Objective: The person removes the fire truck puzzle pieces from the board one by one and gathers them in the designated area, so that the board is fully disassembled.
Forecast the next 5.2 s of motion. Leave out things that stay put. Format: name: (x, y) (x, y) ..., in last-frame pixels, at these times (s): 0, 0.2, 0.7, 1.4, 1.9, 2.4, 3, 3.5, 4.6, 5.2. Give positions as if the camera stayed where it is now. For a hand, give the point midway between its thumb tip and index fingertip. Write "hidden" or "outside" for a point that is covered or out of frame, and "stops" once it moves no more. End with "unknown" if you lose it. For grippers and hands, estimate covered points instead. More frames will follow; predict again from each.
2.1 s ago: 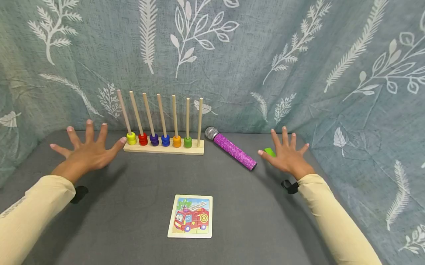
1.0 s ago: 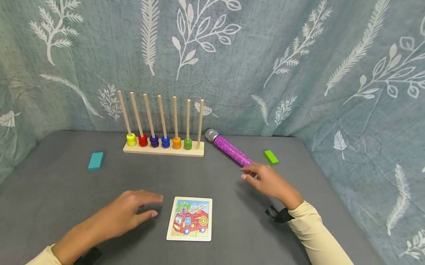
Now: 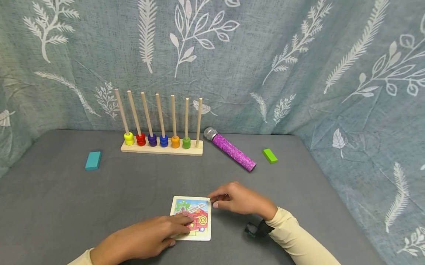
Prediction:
puzzle corner piece with green tree: (181, 205) (181, 205) (181, 205) (181, 205) (181, 205) (184, 203) (184, 202) (186, 200) (190, 201) (195, 199)
right hand: (203, 199) (200, 201) (197, 197) (181, 197) (178, 195) (178, 195) (178, 195) (180, 197) (186, 198) (190, 197)

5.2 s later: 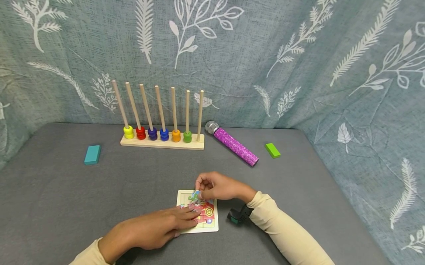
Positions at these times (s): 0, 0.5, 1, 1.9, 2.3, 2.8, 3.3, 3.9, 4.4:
puzzle corner piece with green tree: (196, 196) (200, 193) (216, 184) (226, 181) stops
right hand: (192, 192) (193, 188) (207, 179) (217, 177) (219, 175) (219, 172) (210, 177) (196, 187) (187, 192)

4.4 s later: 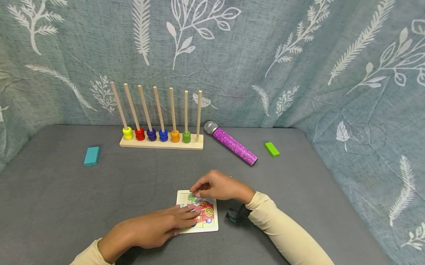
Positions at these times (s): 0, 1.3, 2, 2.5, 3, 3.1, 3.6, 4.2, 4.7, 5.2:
puzzle edge piece with blue sky and green tab: (196, 199) (197, 195) (196, 197) (196, 197) (197, 196) (197, 196) (201, 193) (216, 184) (232, 179) (239, 179)
right hand: (187, 193) (182, 198) (184, 192) (188, 194) (190, 193) (191, 192) (193, 188) (207, 179) (223, 174) (230, 173)

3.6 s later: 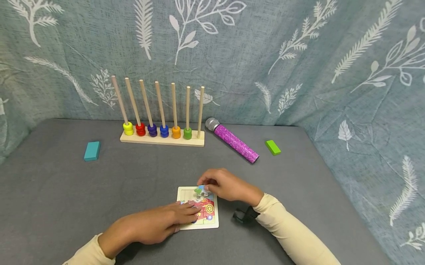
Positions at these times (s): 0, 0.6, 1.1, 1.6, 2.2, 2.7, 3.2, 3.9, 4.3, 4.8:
puzzle edge piece with blue sky and green tab: (202, 191) (217, 182) (233, 177) (240, 176) stops
right hand: (194, 185) (208, 177) (224, 171) (231, 171) (232, 172) (230, 172) (230, 167) (216, 175) (209, 183) (199, 191)

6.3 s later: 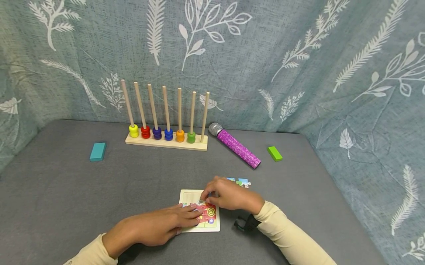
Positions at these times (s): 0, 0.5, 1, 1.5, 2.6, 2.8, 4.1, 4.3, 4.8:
puzzle corner piece with sky, ladder and red tab: (210, 197) (210, 196) (211, 196) (209, 196) (219, 195) (224, 196) (254, 183) stops
right hand: (197, 199) (193, 196) (198, 195) (199, 195) (209, 190) (214, 189) (242, 177) stops

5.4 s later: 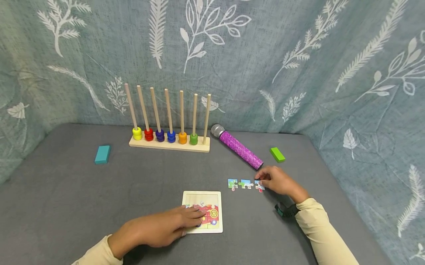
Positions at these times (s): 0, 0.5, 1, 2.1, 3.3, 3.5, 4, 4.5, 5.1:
puzzle piece with red fire truck cab: (189, 206) (189, 206) (189, 206) (189, 206) (187, 209) (188, 210) (191, 210) (207, 203) (223, 195)
left hand: (189, 224) (194, 218) (183, 206) (184, 206) (184, 206) (184, 207) (184, 208) (182, 210) (185, 213)
right hand: (249, 179) (237, 178) (217, 188) (188, 199) (185, 202) (184, 203) (186, 205) (198, 196) (213, 188)

